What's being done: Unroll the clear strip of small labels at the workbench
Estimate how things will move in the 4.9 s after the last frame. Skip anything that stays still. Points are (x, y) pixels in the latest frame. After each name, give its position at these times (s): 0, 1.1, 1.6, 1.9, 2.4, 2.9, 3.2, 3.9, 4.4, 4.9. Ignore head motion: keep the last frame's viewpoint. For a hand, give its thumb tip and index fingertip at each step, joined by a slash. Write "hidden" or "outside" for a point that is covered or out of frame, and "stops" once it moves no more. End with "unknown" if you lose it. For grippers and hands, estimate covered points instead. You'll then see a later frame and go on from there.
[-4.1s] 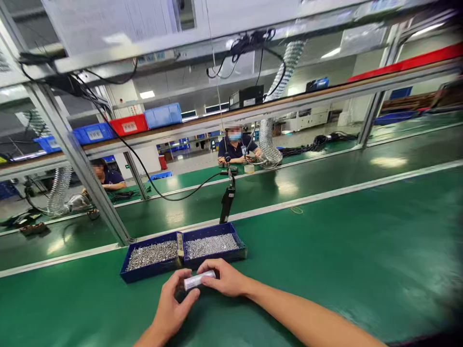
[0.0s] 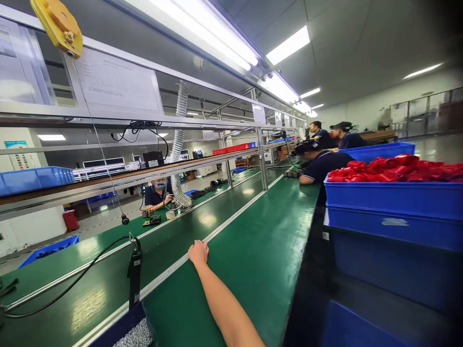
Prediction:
right hand: (191, 244)/(192, 243) (187, 249)/(188, 249) (182, 249)/(183, 243) outside/(145, 320) outside outside outside outside outside outside

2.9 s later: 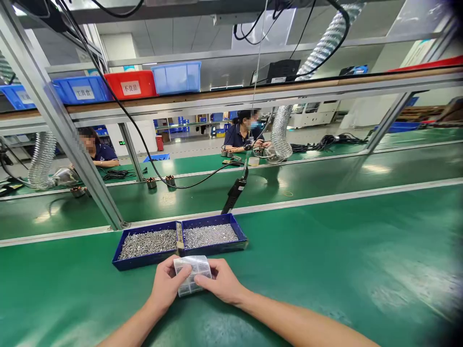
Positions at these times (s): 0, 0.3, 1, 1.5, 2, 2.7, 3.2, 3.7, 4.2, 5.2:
left hand: (191, 265)/(186, 270) (190, 270)/(187, 256) (188, 269)/(180, 251) (184, 266)/(175, 248) (186, 268)/(177, 249) (185, 268)/(176, 250) (186, 269)/(176, 250) (188, 274)/(178, 249) (191, 277)/(178, 248) (185, 270)/(171, 246)
right hand: (193, 277)/(189, 271) (191, 267)/(190, 264) (194, 276)/(191, 270) (195, 285)/(190, 276) (198, 282)/(189, 267) (196, 283)/(190, 274) (197, 283)/(189, 270) (200, 277)/(191, 268) (199, 274)/(193, 267) (196, 287)/(189, 277)

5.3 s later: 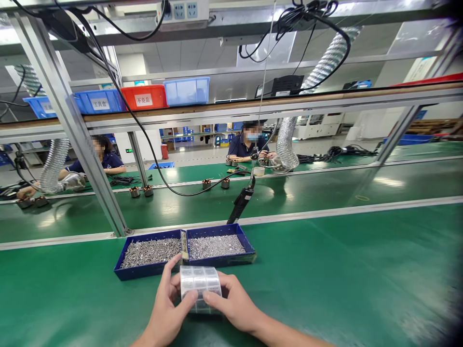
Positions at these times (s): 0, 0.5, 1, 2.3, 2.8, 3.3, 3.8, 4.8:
right hand: (203, 296)/(195, 286) (201, 303)/(192, 290) (204, 296)/(195, 281) (201, 302)/(193, 293) (204, 296)/(194, 286) (203, 288)/(197, 286) (201, 299)/(196, 297) (203, 288)/(199, 291)

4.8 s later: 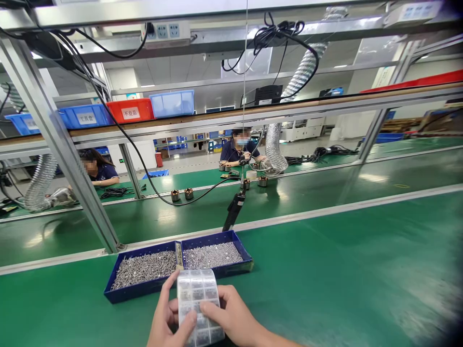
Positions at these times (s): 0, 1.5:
roll of clear label strip: (198, 303) (194, 291)
left hand: (193, 307)/(174, 273) (188, 295)/(164, 268)
right hand: (199, 306)/(196, 309) (201, 296)/(195, 298)

